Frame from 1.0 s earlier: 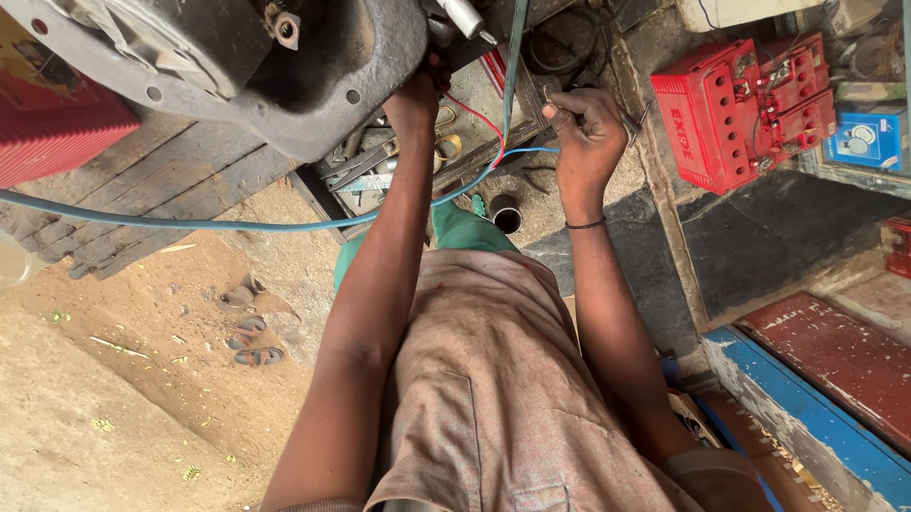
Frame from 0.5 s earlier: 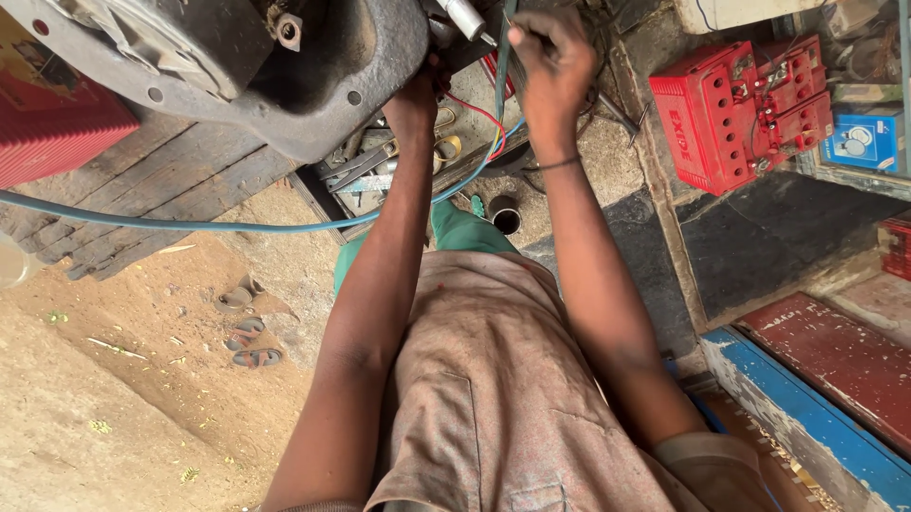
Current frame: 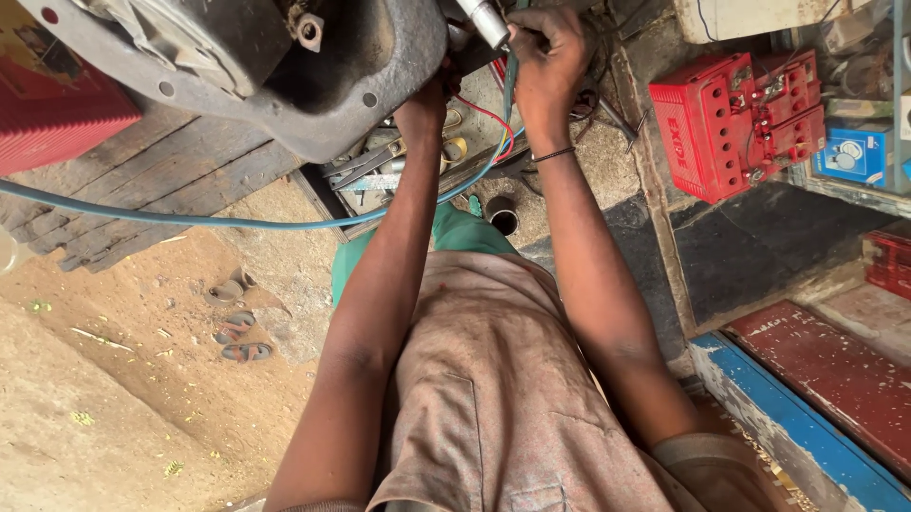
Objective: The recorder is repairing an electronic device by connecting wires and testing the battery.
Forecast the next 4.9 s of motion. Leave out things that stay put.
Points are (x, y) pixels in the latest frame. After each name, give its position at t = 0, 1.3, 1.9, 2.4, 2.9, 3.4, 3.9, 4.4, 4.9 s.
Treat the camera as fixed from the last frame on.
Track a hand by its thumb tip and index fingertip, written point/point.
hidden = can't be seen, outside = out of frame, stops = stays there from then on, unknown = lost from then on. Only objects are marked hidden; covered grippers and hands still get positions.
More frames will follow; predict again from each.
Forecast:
blue test lead wire: (518, 134) (525, 140) (518, 146) (500, 146) (505, 146) (526, 143) (517, 138) (524, 139) (525, 133)
right hand: (512, 29)/(513, 21) (527, 58)/(520, 53) (516, 64)/(510, 60) (500, 49)/(497, 36) (518, 50)/(507, 33) (538, 55)/(535, 45) (521, 41)/(517, 27) (527, 52)/(523, 43) (527, 51)/(527, 40)

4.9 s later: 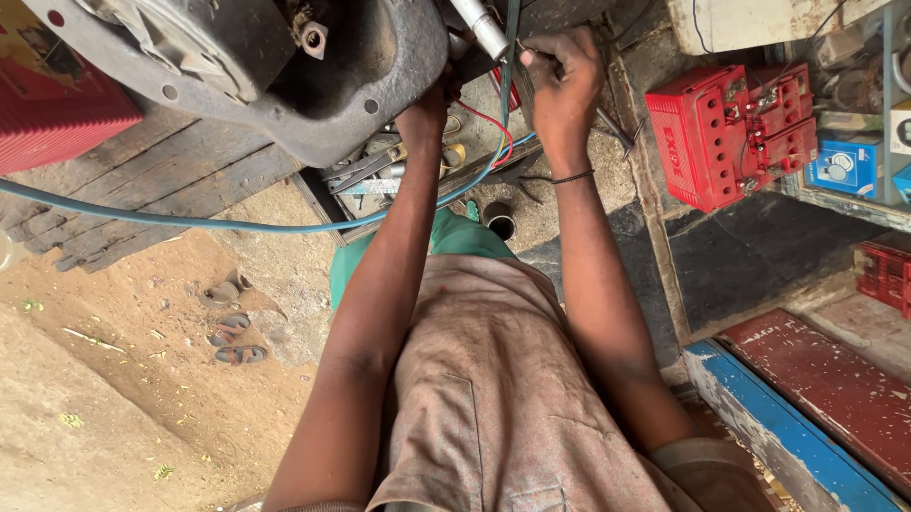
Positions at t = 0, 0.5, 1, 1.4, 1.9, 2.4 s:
right hand: (529, 58)/(530, 48) (514, 41)/(512, 29) (516, 46)/(513, 34) (517, 47)/(515, 33) (522, 53)/(519, 40) (518, 53)/(513, 34)

